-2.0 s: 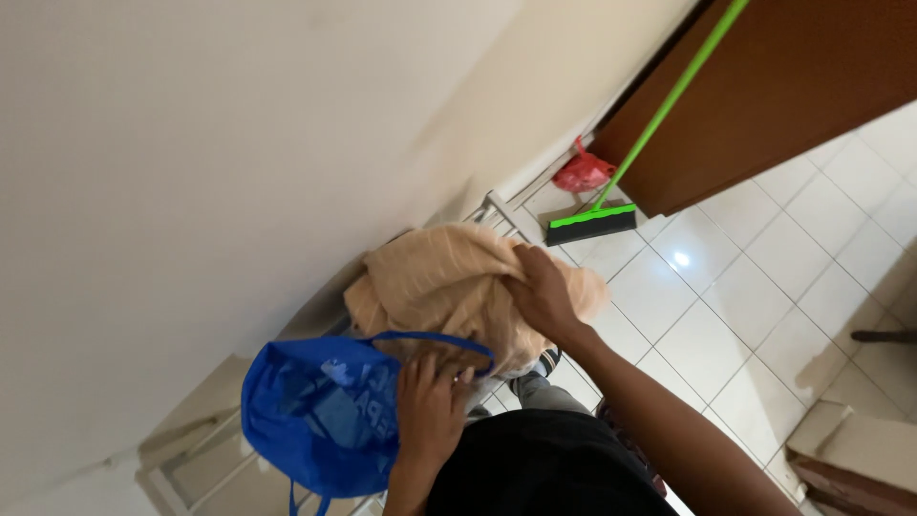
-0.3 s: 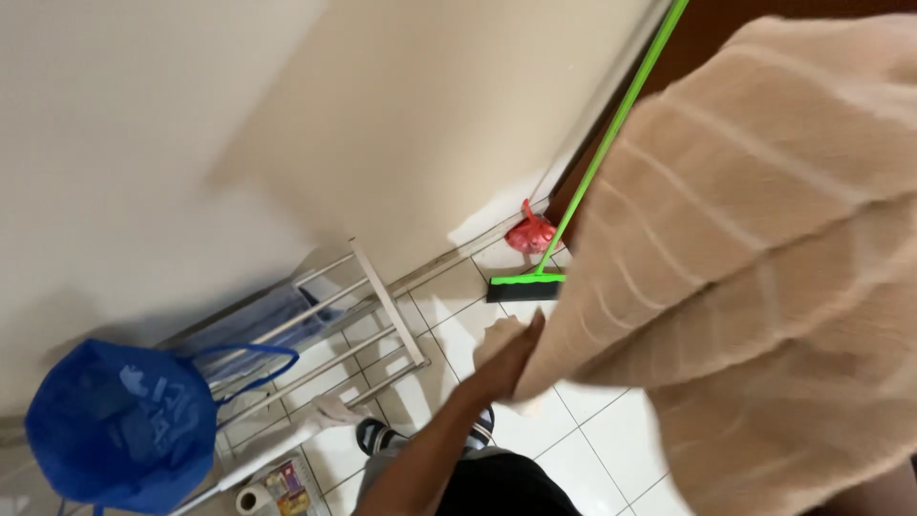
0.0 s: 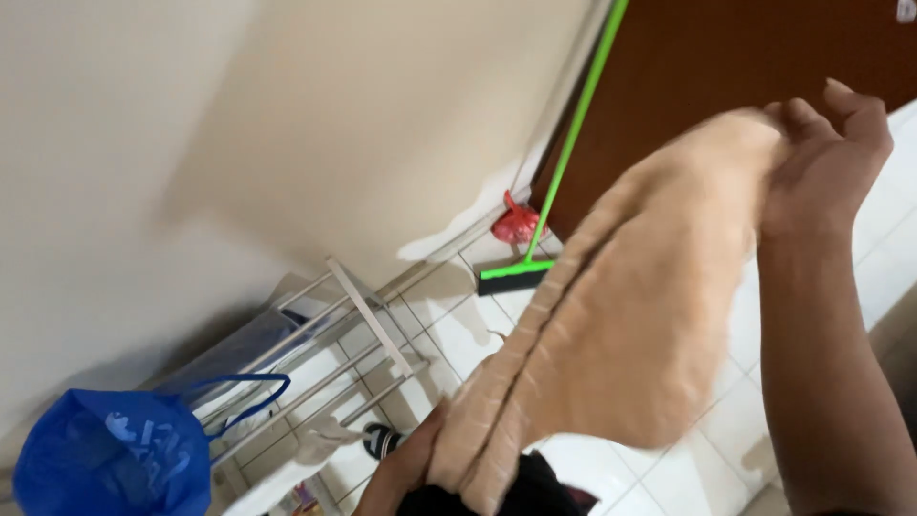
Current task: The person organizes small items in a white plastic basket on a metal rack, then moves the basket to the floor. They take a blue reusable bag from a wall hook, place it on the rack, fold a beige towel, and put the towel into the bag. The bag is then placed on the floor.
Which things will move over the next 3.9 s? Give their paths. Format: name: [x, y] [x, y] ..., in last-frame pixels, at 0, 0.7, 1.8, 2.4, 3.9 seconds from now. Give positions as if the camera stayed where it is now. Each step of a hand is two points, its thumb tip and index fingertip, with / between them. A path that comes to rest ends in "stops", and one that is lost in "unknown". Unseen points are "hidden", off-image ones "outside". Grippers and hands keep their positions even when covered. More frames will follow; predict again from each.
beige striped towel: [630, 308] [460, 417] [528, 268] [531, 270] [510, 310]
left hand: [446, 401]/[486, 412] [478, 423]/[487, 406] [489, 294]/[471, 207] [537, 313]/[544, 210] [504, 360]/[499, 249]
right hand: [840, 98]/[802, 123] [546, 407]/[525, 342] [582, 286]/[590, 226] [499, 314]/[527, 219] [489, 383]/[520, 247]

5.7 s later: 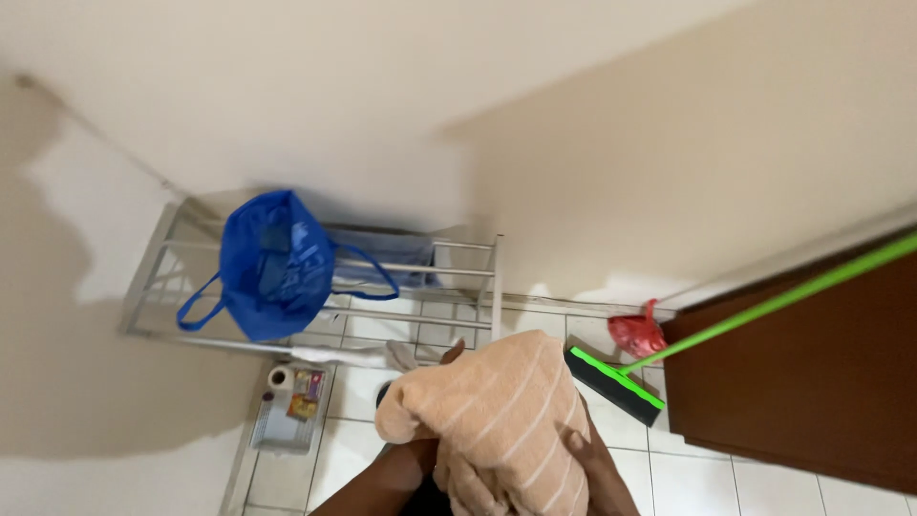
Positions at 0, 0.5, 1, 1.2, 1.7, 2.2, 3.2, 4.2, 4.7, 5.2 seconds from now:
beige striped towel: [499, 423] [472, 418] [417, 332] [390, 290] [327, 251] [358, 239] [352, 204] [336, 238] [319, 248] [319, 252]
blue reusable bag: [277, 265] [277, 265] [298, 272] [315, 262] [314, 260] [289, 258] [351, 256] [383, 291] [388, 304] [380, 303]
right hand: [567, 428]/[560, 384] [523, 441]/[495, 408] unknown

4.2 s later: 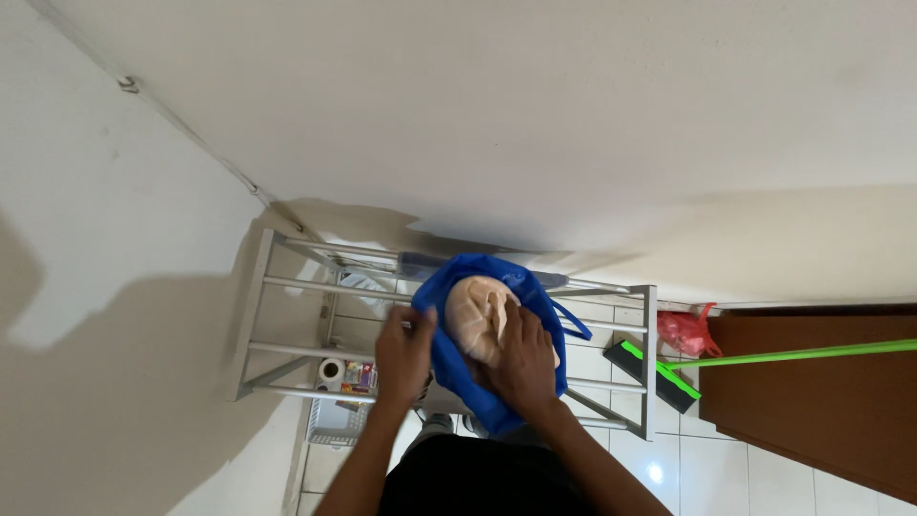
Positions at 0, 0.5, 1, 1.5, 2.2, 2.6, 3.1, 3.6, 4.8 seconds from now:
beige striped towel: [481, 318] [475, 340] [473, 342] [505, 353] [502, 350] [483, 357] [521, 380] outside hidden
blue reusable bag: [487, 344] [494, 359] [493, 363] [493, 363] [490, 363] [469, 361] [491, 355] [519, 403] [723, 379]
left hand: [434, 311]/[423, 323] [447, 285]/[448, 269] [457, 295]/[452, 277] [454, 309]/[440, 299] [442, 392]/[445, 398] [443, 379]/[436, 393] [346, 440]/[330, 420] [281, 478]/[280, 432] outside
right hand: [477, 353]/[509, 296] [489, 362]/[491, 313] [483, 368]/[502, 301] [559, 328]/[547, 325] [575, 301]/[543, 291] [541, 316]/[535, 313] [716, 286]/[724, 273] [811, 245]/[815, 223] [828, 285]/[877, 246]

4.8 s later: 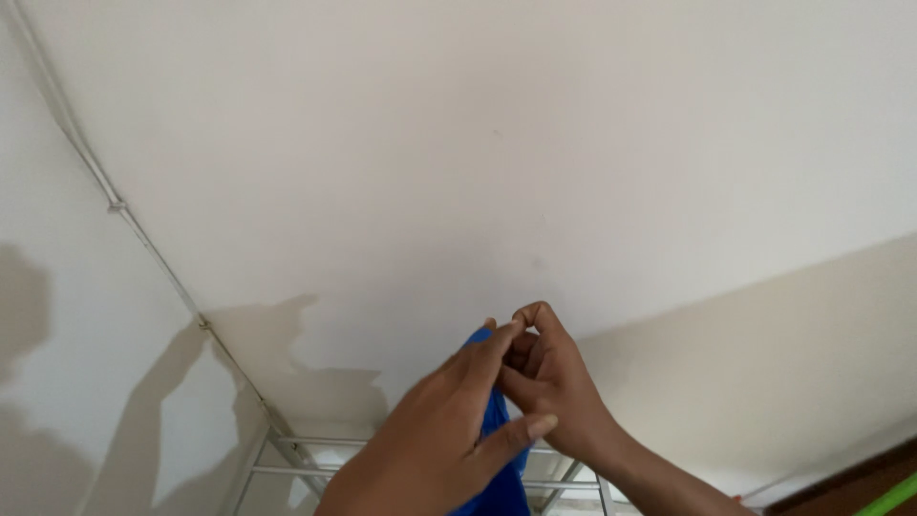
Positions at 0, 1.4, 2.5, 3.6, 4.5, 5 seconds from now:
beige striped towel: hidden [477, 462] hidden [499, 422] hidden hidden
blue reusable bag: [494, 437] [489, 486] [522, 499] [498, 484] [487, 496] [489, 512]
left hand: [552, 415]/[508, 318] [498, 386]/[487, 398] [531, 427]/[532, 409] [445, 377]/[444, 385] [415, 389]/[427, 382] [416, 417]/[415, 408]
right hand: [490, 358]/[505, 339] [550, 413]/[568, 406] [529, 396]/[522, 401] outside [621, 465]/[631, 485] [610, 514]/outside

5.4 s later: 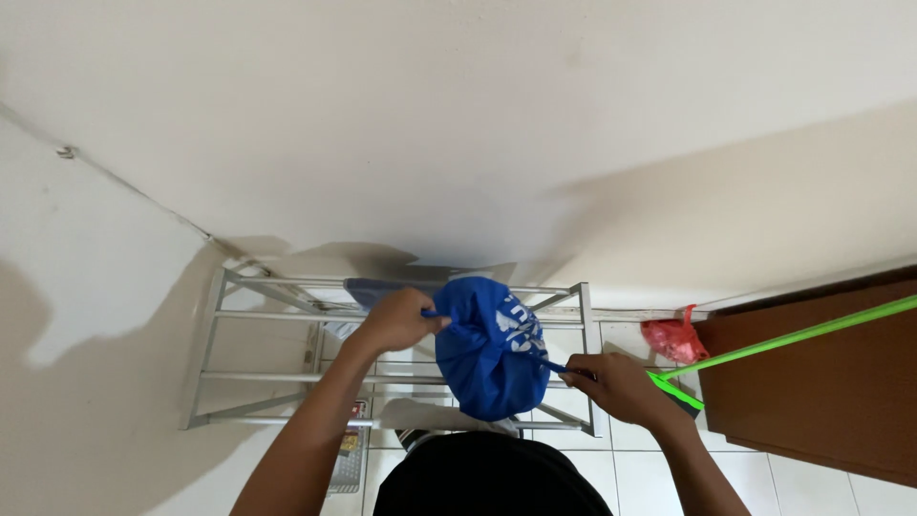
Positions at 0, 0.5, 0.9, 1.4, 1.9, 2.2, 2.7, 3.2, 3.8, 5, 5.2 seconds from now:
blue reusable bag: [490, 348] [499, 365] [509, 384] [477, 369] [484, 376] [487, 379] [484, 378] [486, 383] [480, 369] [466, 373] [463, 380]
left hand: [450, 325]/[432, 328] [523, 325]/[518, 343] [523, 353]/[515, 364] [496, 341]/[489, 354] [497, 346]/[483, 332] [497, 360]/[489, 351] [481, 337]/[469, 337] [500, 361]/[501, 340] [491, 340]/[482, 351] [451, 296]/[429, 303] [454, 335]/[435, 333]
right hand: [565, 380]/[573, 381] [533, 368]/[535, 367] [547, 323]/[544, 316] [501, 358]/[498, 341] [500, 354]/[496, 345] [504, 356]/[499, 345] [507, 361]/[500, 348] [507, 363]/[504, 351] [494, 367]/[504, 348] [502, 391]/[506, 388] [490, 401]/[502, 379]

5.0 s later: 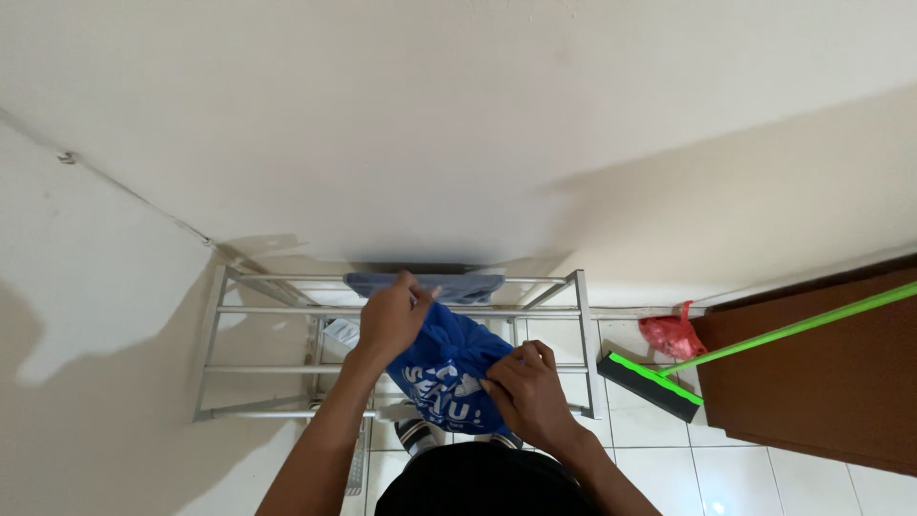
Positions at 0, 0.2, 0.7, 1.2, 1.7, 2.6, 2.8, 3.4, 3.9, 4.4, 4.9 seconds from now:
blue reusable bag: [451, 368] [447, 375] [428, 374] [456, 408] [591, 478] outside outside [723, 422] [667, 416] [618, 410] [570, 352]
left hand: [437, 292]/[416, 299] [439, 331]/[421, 329] [440, 379]/[436, 374] [430, 399]/[439, 395] [563, 477]/[547, 456] outside outside [808, 503]/[773, 490] [721, 433]/[693, 433] [689, 439]/[671, 440] [672, 430]/[657, 431]
right hand: [486, 386]/[490, 384] [475, 397]/[486, 375] [440, 414]/[440, 382] [468, 465]/[484, 426] outside/[619, 499] outside outside [747, 485]/[752, 473] [691, 444]/[694, 438] [650, 418]/[650, 413] [596, 363]/[591, 353]

